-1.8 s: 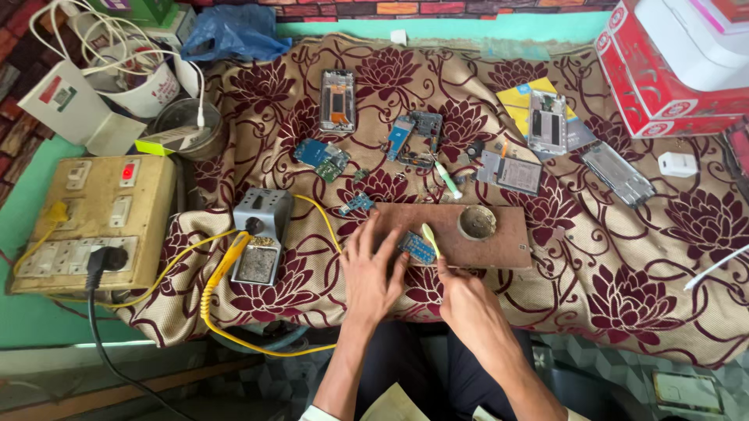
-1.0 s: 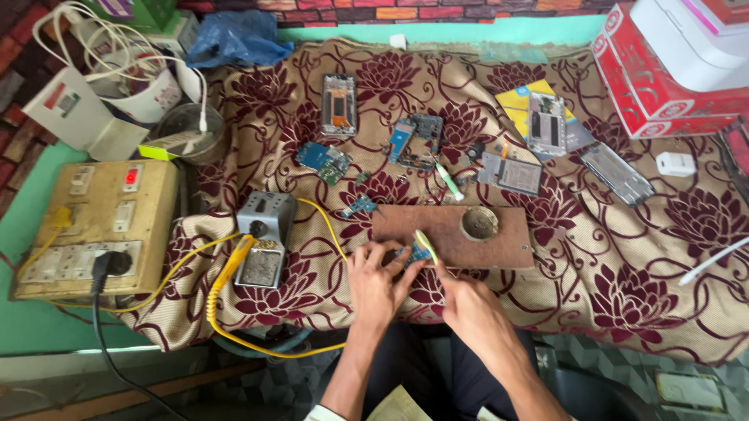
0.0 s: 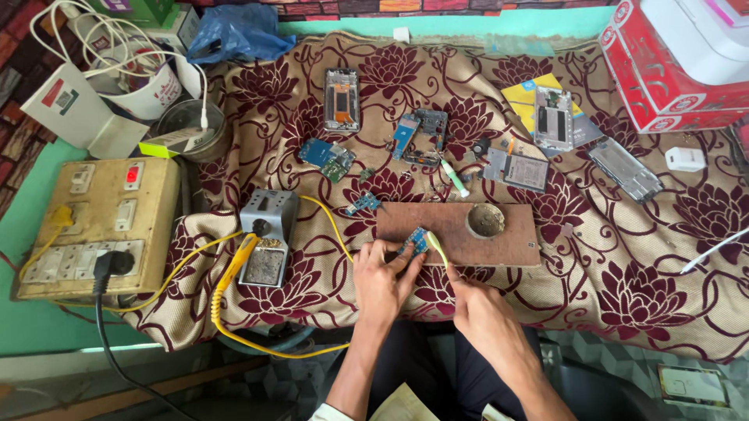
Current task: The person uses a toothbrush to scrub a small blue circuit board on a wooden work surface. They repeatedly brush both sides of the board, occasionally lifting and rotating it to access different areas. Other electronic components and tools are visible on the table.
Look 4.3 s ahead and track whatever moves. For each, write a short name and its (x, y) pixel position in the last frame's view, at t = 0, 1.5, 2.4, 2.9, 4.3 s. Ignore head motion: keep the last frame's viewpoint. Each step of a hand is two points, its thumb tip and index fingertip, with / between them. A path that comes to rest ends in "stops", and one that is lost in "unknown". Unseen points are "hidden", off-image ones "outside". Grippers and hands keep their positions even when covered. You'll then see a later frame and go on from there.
yellow-green toothbrush: (442, 254) (448, 263) (533, 330) (529, 324) (525, 325)
right hand: (462, 297)/(451, 269) (472, 281)/(463, 274) (522, 326)/(525, 326) (520, 322)/(521, 321) (525, 329)/(521, 318)

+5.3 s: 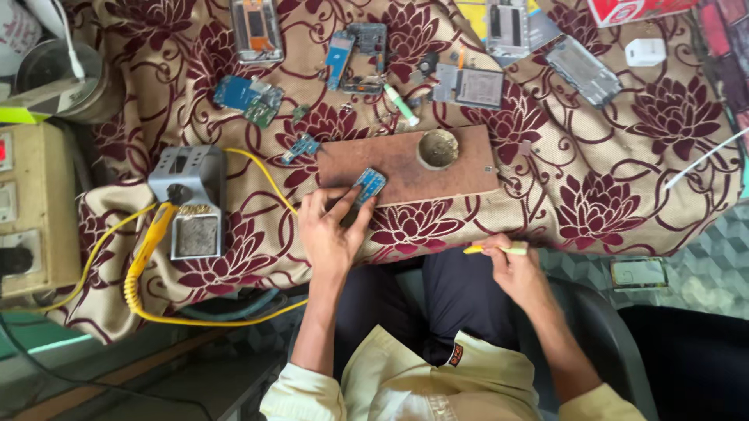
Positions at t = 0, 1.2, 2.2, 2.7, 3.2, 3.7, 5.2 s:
yellow-green toothbrush: (497, 249) (485, 256) (484, 255) (487, 271) (503, 269) (501, 270) (441, 213)
right hand: (494, 249)/(488, 248) (489, 248)/(485, 245) (487, 245)/(481, 245) (479, 265)/(476, 262) (499, 262)/(494, 257) (496, 263)/(495, 263) (456, 229)/(448, 209)

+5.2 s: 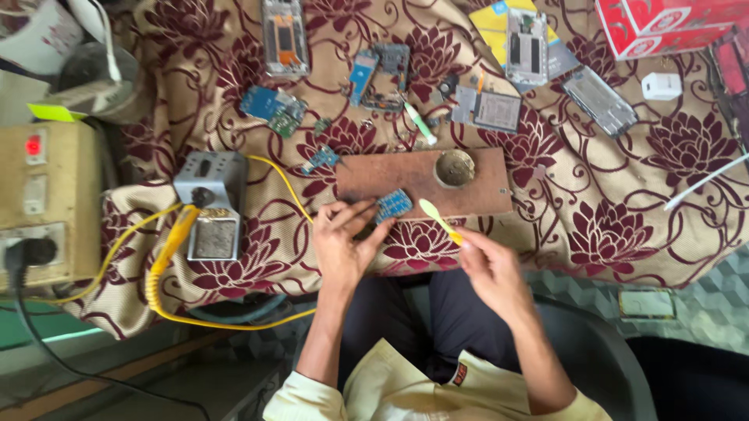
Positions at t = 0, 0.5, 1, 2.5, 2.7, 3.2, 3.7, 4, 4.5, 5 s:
yellow-green toothbrush: (449, 230) (416, 231) (431, 219) (414, 232) (433, 201) (454, 193) (405, 211) (414, 207) (428, 195) (407, 213)
left hand: (390, 221)/(375, 206) (393, 221)/(351, 182) (391, 221)/(346, 180) (387, 231)/(349, 182) (390, 225)/(345, 178) (397, 224)/(349, 181) (379, 215)/(320, 172) (380, 213)/(320, 171) (371, 207)/(350, 189) (394, 236)/(385, 210)
right hand: (464, 248)/(457, 227) (435, 242)/(436, 238) (449, 229)/(444, 227) (431, 239)/(423, 237) (455, 215)/(448, 207) (455, 217)/(454, 198) (421, 228)/(407, 208) (430, 229)/(417, 212) (441, 216)/(432, 192) (422, 228)/(413, 214)

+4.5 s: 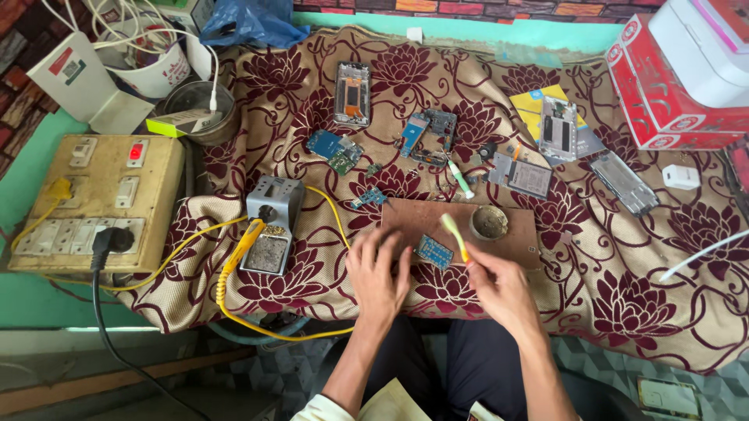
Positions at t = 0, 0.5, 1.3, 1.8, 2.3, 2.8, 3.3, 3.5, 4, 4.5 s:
yellow-green toothbrush: (461, 246) (440, 260) (430, 264) (436, 262) (446, 254) (446, 254) (437, 257) (448, 252) stops
left hand: (410, 248)/(396, 229) (427, 278)/(423, 252) (419, 281)/(423, 256) (423, 286)/(426, 257) stops
right hand: (471, 265)/(465, 243) (453, 274)/(445, 261) (448, 278)/(440, 261) (451, 273)/(445, 254) (457, 269)/(451, 251) (459, 272)/(452, 255) (452, 273)/(445, 260) (457, 273)/(452, 263) (466, 276)/(460, 264) (462, 273)/(459, 262)

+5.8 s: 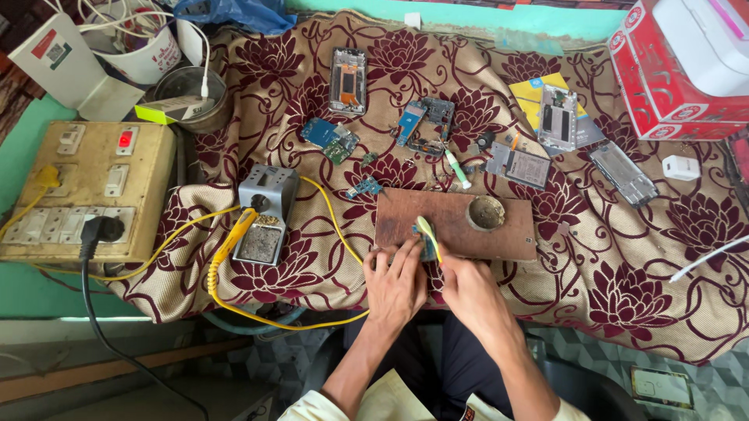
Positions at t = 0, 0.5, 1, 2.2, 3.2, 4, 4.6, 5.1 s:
yellow-green toothbrush: (434, 244) (439, 247) (442, 256) (434, 263) (438, 253) (446, 244) (479, 260) (614, 222)
small blue circuit board: (425, 244) (415, 247) (415, 245) (423, 235) (422, 237) (420, 233) (407, 234) (543, 281)
left hand: (419, 268)/(418, 239) (421, 267)/(407, 235) (416, 265)/(403, 232) (417, 258)/(386, 227) (423, 257)/(386, 223) (421, 253)/(383, 220) (400, 249)/(389, 231) (519, 294)/(520, 276)
right hand: (449, 269)/(443, 259) (450, 273)/(446, 265) (457, 279)/(451, 265) (449, 275)/(456, 277) (453, 268)/(455, 279) (458, 266)/(459, 272) (493, 282)/(491, 276) (596, 236)/(599, 249)

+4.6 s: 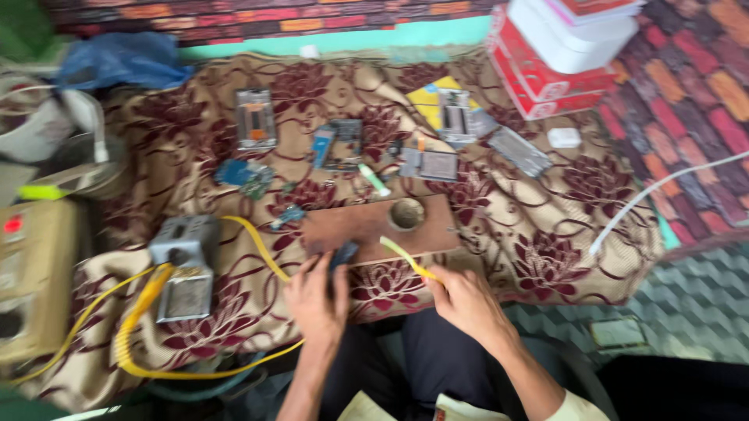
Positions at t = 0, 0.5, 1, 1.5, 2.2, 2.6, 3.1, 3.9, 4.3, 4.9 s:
yellow-green toothbrush: (414, 264) (529, 203) (523, 220) (504, 231) (499, 239) (495, 239) (491, 239) (489, 240) (487, 236) (569, 265)
small blue circuit board: (343, 255) (468, 270) (562, 292) (594, 311) (589, 309) (570, 299) (564, 298) (567, 310) (568, 307) (522, 302)
left hand: (339, 271)/(325, 256) (448, 287)/(449, 270) (534, 317)/(529, 283) (573, 336)/(565, 301) (571, 339)/(559, 301) (546, 328)/(541, 293) (569, 344)/(543, 296) (553, 332)/(552, 313) (552, 324)/(549, 301) (516, 320)/(496, 285)
right hand: (430, 282)/(429, 277) (519, 219)/(524, 229) (510, 239)/(511, 250) (495, 247)/(505, 261) (493, 253)/(503, 263) (491, 253)/(501, 264) (489, 255)/(500, 264) (488, 255)/(493, 263) (487, 253)/(494, 262) (559, 292)/(549, 290)

